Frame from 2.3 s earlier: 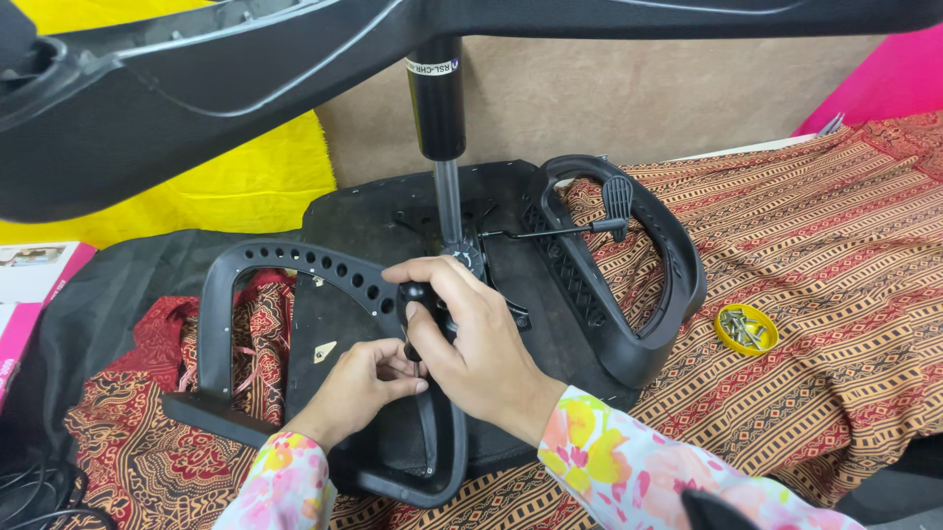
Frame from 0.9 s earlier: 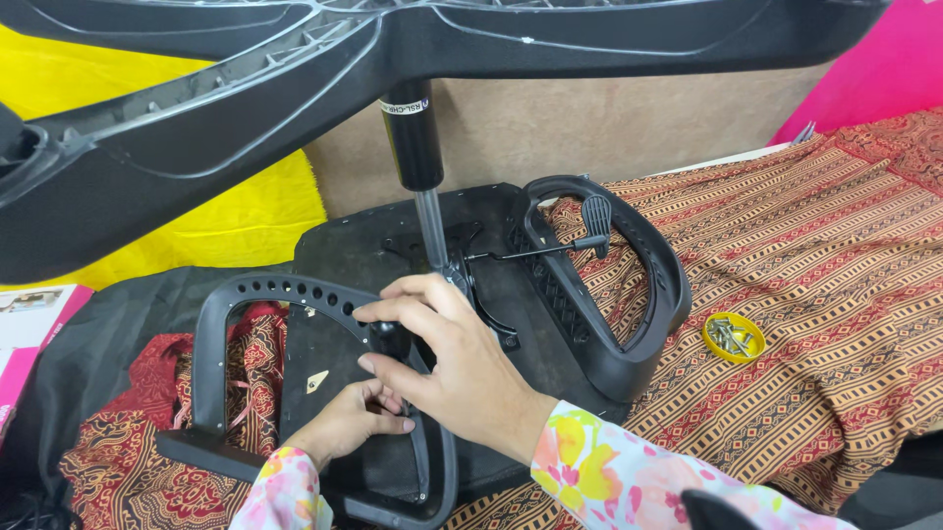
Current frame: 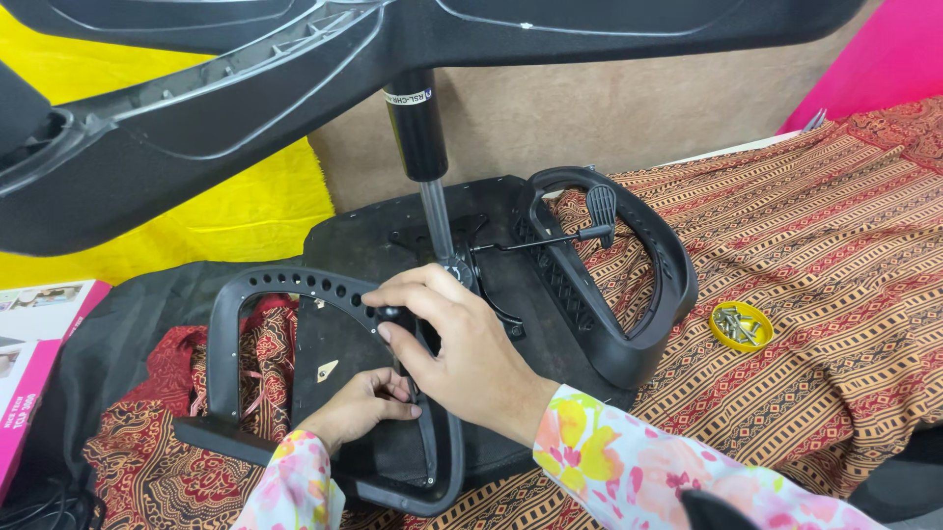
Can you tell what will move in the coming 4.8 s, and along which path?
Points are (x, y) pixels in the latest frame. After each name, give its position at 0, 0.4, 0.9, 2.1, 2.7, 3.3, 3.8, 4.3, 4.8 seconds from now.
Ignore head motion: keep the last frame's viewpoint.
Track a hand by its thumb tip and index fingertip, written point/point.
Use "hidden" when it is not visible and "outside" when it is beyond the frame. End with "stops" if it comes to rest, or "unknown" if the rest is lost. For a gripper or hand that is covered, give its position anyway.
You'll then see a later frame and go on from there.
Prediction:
left hand: (415, 415)/(408, 396) (417, 414)/(408, 397) (416, 417)/(413, 403) (416, 386)/(408, 375) (426, 378)/(413, 351) (423, 383)/(419, 349) (415, 380)/(408, 362) (421, 384)/(419, 357) (421, 385)/(401, 377)
right hand: (386, 334)/(372, 302) (381, 351)/(380, 321) (371, 358)/(376, 316) (382, 352)/(374, 310) (392, 339)/(389, 305) (389, 336)/(395, 303) (380, 339)/(389, 288) (385, 338)/(391, 295) (385, 334)/(397, 296)

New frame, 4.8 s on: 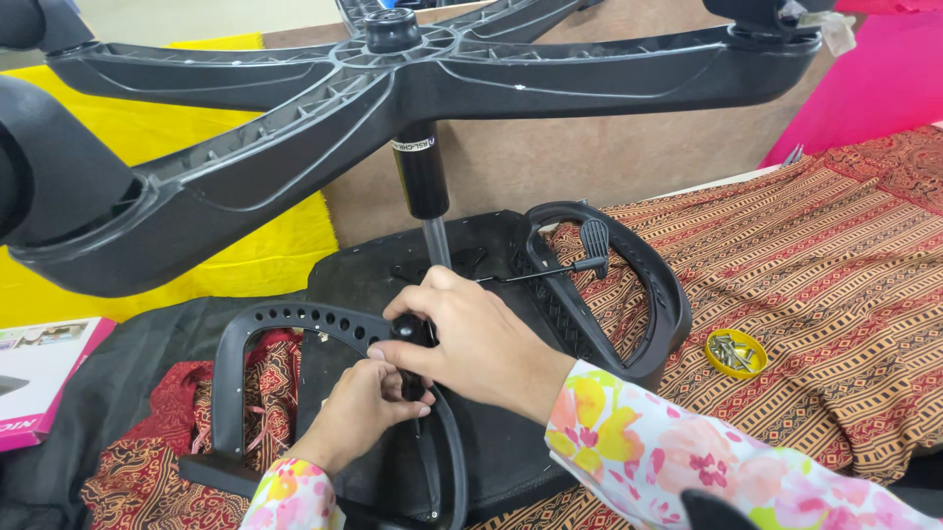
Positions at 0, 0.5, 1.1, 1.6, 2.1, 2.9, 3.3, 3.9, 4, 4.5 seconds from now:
left hand: (421, 410)/(402, 402) (424, 403)/(418, 389) (422, 410)/(422, 390) (422, 410)/(421, 394) (428, 413)/(423, 396) (428, 410)/(420, 396) (426, 413)/(425, 395) (437, 395)/(433, 378) (438, 398)/(434, 381) (437, 385)/(430, 383)
right hand: (388, 360)/(399, 323) (391, 353)/(390, 310) (385, 370)/(392, 318) (397, 381)/(385, 340) (407, 389)/(387, 349) (396, 353)/(426, 331) (389, 376)/(385, 332) (400, 340)/(421, 312) (403, 342)/(416, 317) (392, 338)/(399, 314)

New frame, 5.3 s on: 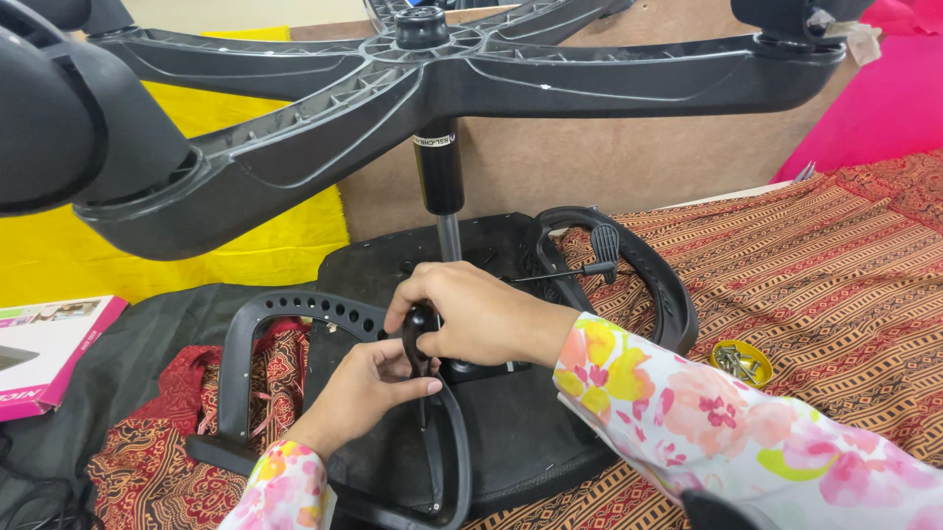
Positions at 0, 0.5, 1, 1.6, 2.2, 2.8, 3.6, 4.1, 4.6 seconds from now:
right hand: (425, 349)/(403, 328) (419, 355)/(401, 334) (407, 349)/(397, 329) (408, 346)/(400, 325) (398, 357)/(392, 327) (414, 342)/(434, 320) (412, 365)/(400, 335) (415, 349)/(402, 319) (406, 342)/(408, 313)

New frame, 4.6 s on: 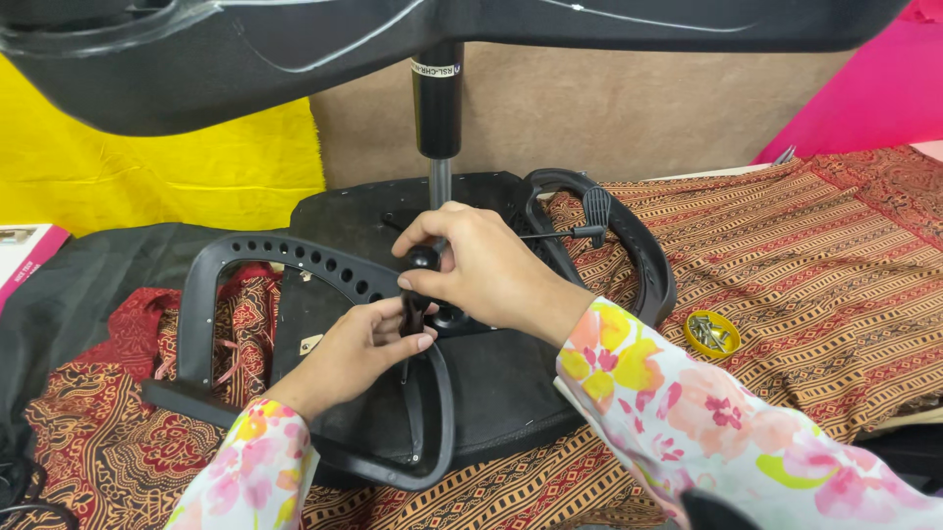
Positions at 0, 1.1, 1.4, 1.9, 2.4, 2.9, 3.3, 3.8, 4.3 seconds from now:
black-handled screwdriver: (415, 306) (404, 318) (393, 313) (388, 312) (391, 318) (406, 318) (416, 325) stops
left hand: (429, 338)/(440, 315) (375, 336)/(372, 341) (381, 345)/(371, 345) (384, 346)/(375, 346) (386, 345)/(376, 343) (387, 344)/(378, 344) stops
right hand: (405, 285)/(406, 255) (372, 277)/(424, 268) (388, 317)/(362, 275) (385, 328)/(353, 293) (389, 326)/(352, 296) (410, 321)/(366, 290) (404, 321)/(397, 296) (404, 300)/(407, 274) (399, 308)/(413, 293)

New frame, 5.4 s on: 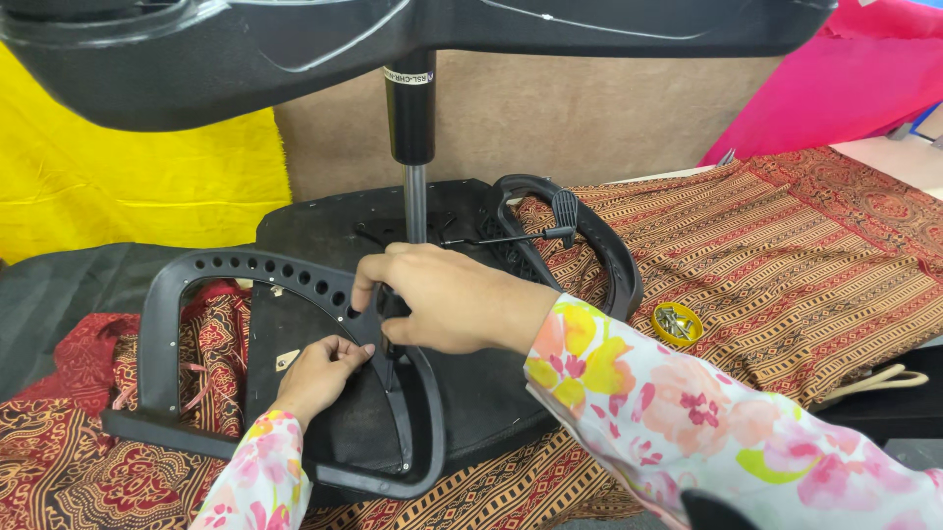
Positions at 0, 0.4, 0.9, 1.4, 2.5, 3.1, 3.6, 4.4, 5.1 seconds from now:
black-handled screwdriver: (393, 327) (403, 333) (407, 341) (395, 340) (374, 339) (381, 334) (389, 336) stops
right hand: (390, 337)/(369, 303) (389, 325)/(397, 299) (398, 318)/(421, 301) (379, 322)/(403, 299) (333, 326)/(357, 288) (351, 307)/(372, 281) (359, 314)/(387, 287) (399, 342)/(358, 304) (364, 358)/(349, 293)

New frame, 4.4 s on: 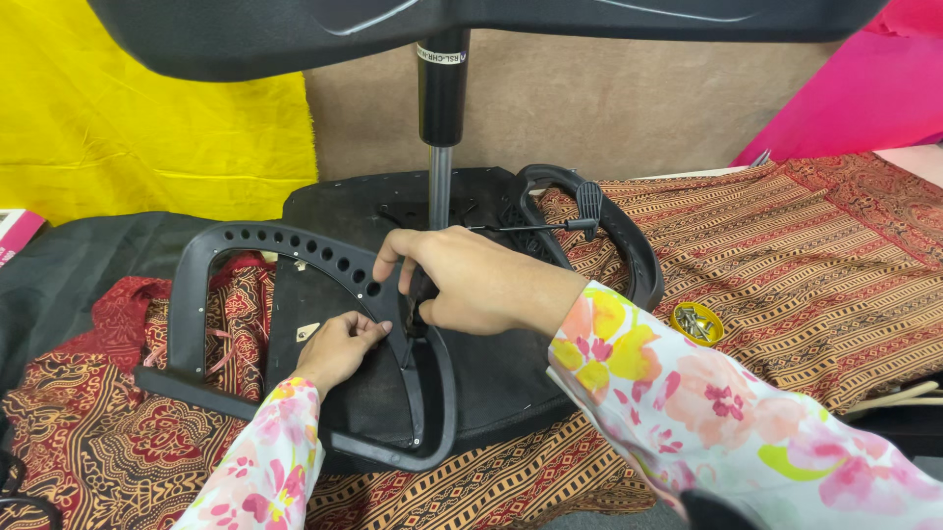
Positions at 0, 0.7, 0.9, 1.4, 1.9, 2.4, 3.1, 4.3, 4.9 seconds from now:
right hand: (428, 314)/(390, 275) (394, 326)/(382, 262) (407, 297)/(433, 277) (398, 292)/(417, 266) (400, 295)/(421, 257) (402, 317)/(418, 259) (407, 288)/(425, 264) (408, 291)/(406, 256) (412, 305)/(400, 271)

